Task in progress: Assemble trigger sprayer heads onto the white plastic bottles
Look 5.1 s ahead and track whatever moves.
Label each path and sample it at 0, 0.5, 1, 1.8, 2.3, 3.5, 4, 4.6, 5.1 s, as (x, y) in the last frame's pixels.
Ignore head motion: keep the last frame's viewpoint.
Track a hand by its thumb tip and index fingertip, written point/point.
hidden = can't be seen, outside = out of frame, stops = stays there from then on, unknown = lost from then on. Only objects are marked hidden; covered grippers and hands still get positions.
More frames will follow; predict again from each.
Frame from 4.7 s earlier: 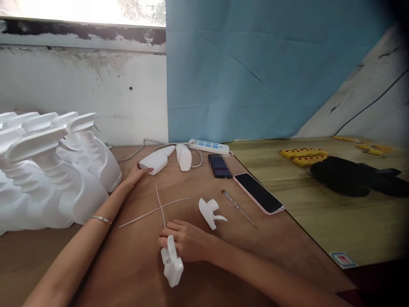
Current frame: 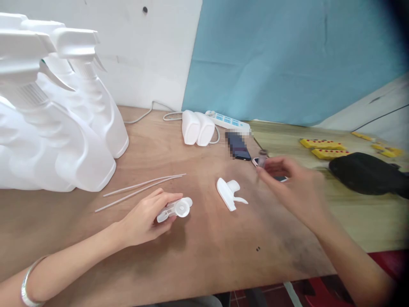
white trigger sprayer head: (177, 209) (173, 210) (175, 210) (176, 208) (175, 210) (187, 175) (227, 178) (226, 172) (226, 172)
clear-handled screwdriver: (262, 164) (208, 233) (210, 222) (214, 205) (219, 206) (254, 221) (208, 227) (217, 193) (226, 212)
left hand: (171, 215)/(182, 199) (168, 214)/(182, 201) (171, 212)/(182, 198) (169, 210)/(184, 198) (166, 210)/(184, 200) (189, 183)/(196, 173) (231, 176)/(223, 164) (135, 177)/(142, 169) (89, 161)/(34, 141)
right hand: (258, 171)/(263, 167) (204, 241)/(200, 237) unknown

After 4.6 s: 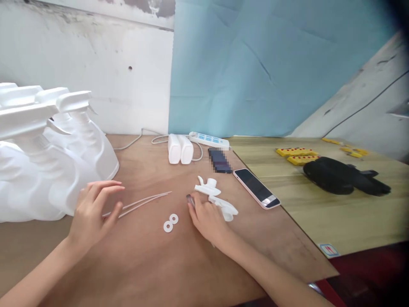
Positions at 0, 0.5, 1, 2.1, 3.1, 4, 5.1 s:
white plastic bottle: (64, 181) (64, 181) (75, 174) (165, 221) (154, 152) (161, 147) (161, 149)
white trigger sprayer head: (27, 121) (27, 121) (49, 112) (220, 155) (277, 170) (247, 170) outside
thin plastic dip tube: hidden hidden hidden hidden (218, 210) (225, 252) (131, 213)
clear-handled screwdriver: (195, 207) (199, 222) stops
left hand: (118, 198)/(123, 191) (78, 188)/(34, 176) (89, 194)/(29, 176) (138, 282)/(142, 219) (162, 161)/(152, 153) (165, 153)/(150, 138) outside/(73, 295)
right hand: (192, 204)/(193, 199) (113, 184)/(122, 176) (15, 132)/(41, 140) (215, 150)/(210, 160) (279, 163)/(270, 168) (255, 173)/(245, 174) (119, 227)/(132, 229)

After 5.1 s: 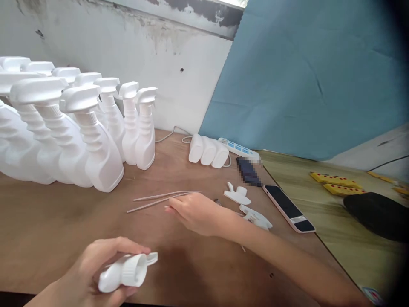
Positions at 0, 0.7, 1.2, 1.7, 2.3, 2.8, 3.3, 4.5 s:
white trigger sprayer head: (127, 271) (206, 256) (199, 227) (200, 228) (200, 228) (202, 234) (201, 230) (207, 245)
thin plastic dip tube: (169, 202) (178, 197) stops
clear-handled screwdriver: (227, 217) (232, 231) (231, 243) (230, 263) (227, 237) (233, 220) (238, 264) (226, 222)
left hand: (127, 281)/(139, 256) (212, 274)/(215, 254) (207, 237)/(206, 228) (207, 233)/(208, 226) (207, 233)/(209, 229) (206, 237)/(209, 235) (206, 235)/(209, 229) (205, 244)/(215, 234)
right hand: (171, 212)/(178, 216) (213, 201)/(215, 198) unknown

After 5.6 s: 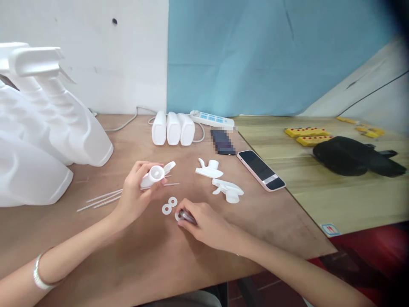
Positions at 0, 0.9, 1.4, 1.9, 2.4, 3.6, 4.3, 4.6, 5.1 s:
white plastic bottle: (88, 135) (88, 135) (88, 135) (88, 135) (88, 138) (167, 185) (80, 174) (115, 137) (145, 127)
white trigger sprayer head: (157, 175) (200, 169) stops
white trigger sprayer head: (37, 62) (37, 62) (37, 62) (37, 62) (66, 64) (236, 138) (295, 149) (276, 153) (237, 157)
thin plastic dip tube: hidden hidden hidden hidden hidden hidden (204, 158) (200, 225) (211, 236)
clear-handled screwdriver: (192, 220) (209, 223) (208, 217) (208, 211) stops
left hand: (164, 179)/(162, 172) (194, 178)/(199, 159) (137, 196)/(137, 177) (137, 195)/(135, 177) (136, 195)/(134, 177) (120, 220)/(131, 180) (35, 188)/(59, 170) (120, 152)/(107, 140) (152, 139)/(140, 130)
right hand: (183, 223)/(180, 217) (198, 212)/(187, 206) (201, 201)/(194, 192) (103, 150)/(116, 131) (55, 76)/(76, 80) (221, 125)/(217, 137) (284, 138)/(272, 144) (283, 143)/(254, 152) (241, 157)/(220, 166)

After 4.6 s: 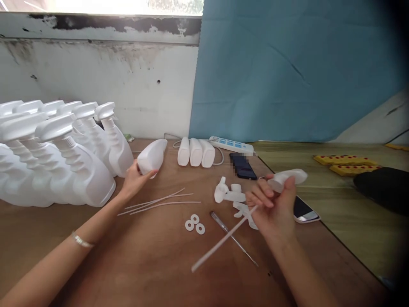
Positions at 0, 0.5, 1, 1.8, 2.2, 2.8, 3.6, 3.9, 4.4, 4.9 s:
white plastic bottle: (151, 158) (172, 150) stops
white trigger sprayer head: (288, 179) (255, 180) (231, 185) (145, 262) (146, 264) (148, 267) (172, 267) stops
thin plastic dip tube: (164, 204) (164, 204) (164, 204) (164, 204) (164, 204) (164, 204) (155, 208) (152, 208) stops
thin plastic dip tube: (224, 239) (234, 249) (244, 256) (228, 274) (199, 265) (143, 197) (148, 198) (145, 202) (143, 205) (147, 204)
left hand: (157, 169)/(146, 160) (178, 160)/(169, 152) (178, 164)/(165, 144) (148, 285)/(153, 262) unknown
right hand: (294, 172)/(271, 177) (259, 181)/(241, 188) (227, 195)/(222, 194) (167, 274)/(183, 290) (151, 267)/(158, 270) (140, 207)/(136, 204) (167, 206)/(159, 195) (163, 205)/(157, 203) (157, 205)/(159, 205) (170, 203)/(166, 196)

